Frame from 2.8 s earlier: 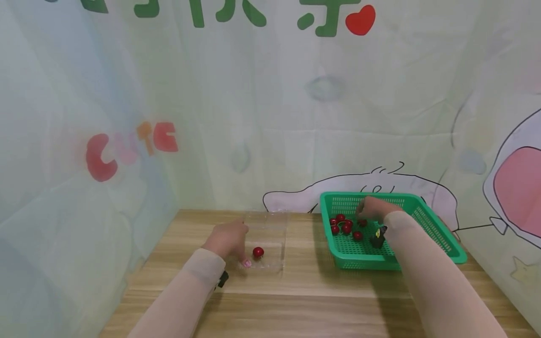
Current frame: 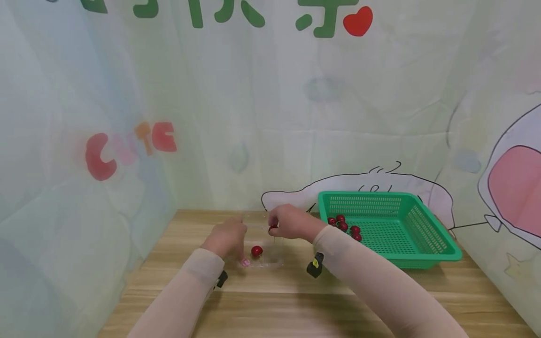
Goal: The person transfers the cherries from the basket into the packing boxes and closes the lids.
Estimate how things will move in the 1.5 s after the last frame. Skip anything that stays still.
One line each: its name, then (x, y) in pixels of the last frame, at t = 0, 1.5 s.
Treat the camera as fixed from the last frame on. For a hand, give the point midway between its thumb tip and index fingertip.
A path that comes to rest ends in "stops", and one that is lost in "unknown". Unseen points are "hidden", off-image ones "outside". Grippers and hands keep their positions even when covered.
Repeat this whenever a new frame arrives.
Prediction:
red cherry: (273, 229) (262, 254)
right hand: (261, 231) (274, 219)

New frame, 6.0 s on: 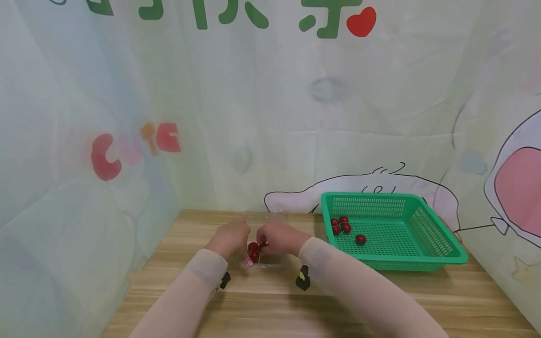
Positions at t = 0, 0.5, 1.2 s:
right hand: (251, 248) (249, 250) (292, 212)

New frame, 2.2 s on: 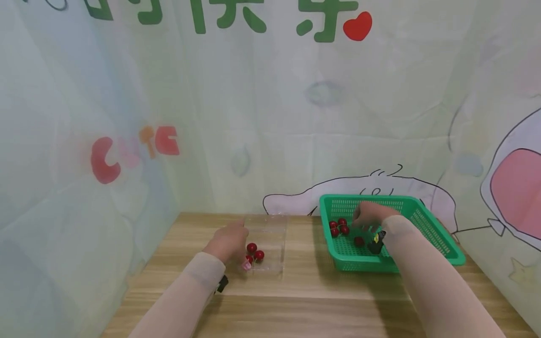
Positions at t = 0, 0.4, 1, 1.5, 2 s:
red cherry: (358, 241) (359, 240) (360, 233) (350, 205) (319, 203)
right hand: (341, 227) (345, 238) (347, 235) (337, 208) (306, 206)

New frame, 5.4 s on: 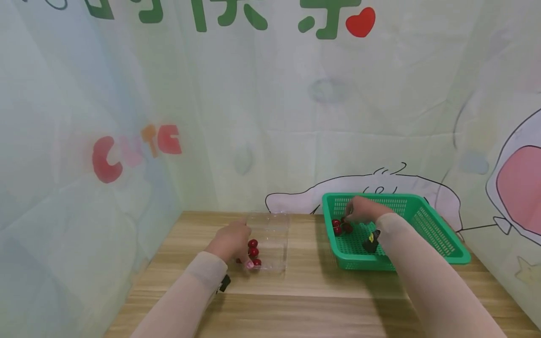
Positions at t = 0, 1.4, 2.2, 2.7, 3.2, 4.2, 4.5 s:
red cherry: (347, 228) (346, 225) (328, 200) (290, 219) (264, 245) (258, 253) (258, 253)
right hand: (334, 219) (335, 223) (314, 201) (277, 221) (252, 246) (269, 223) (295, 203)

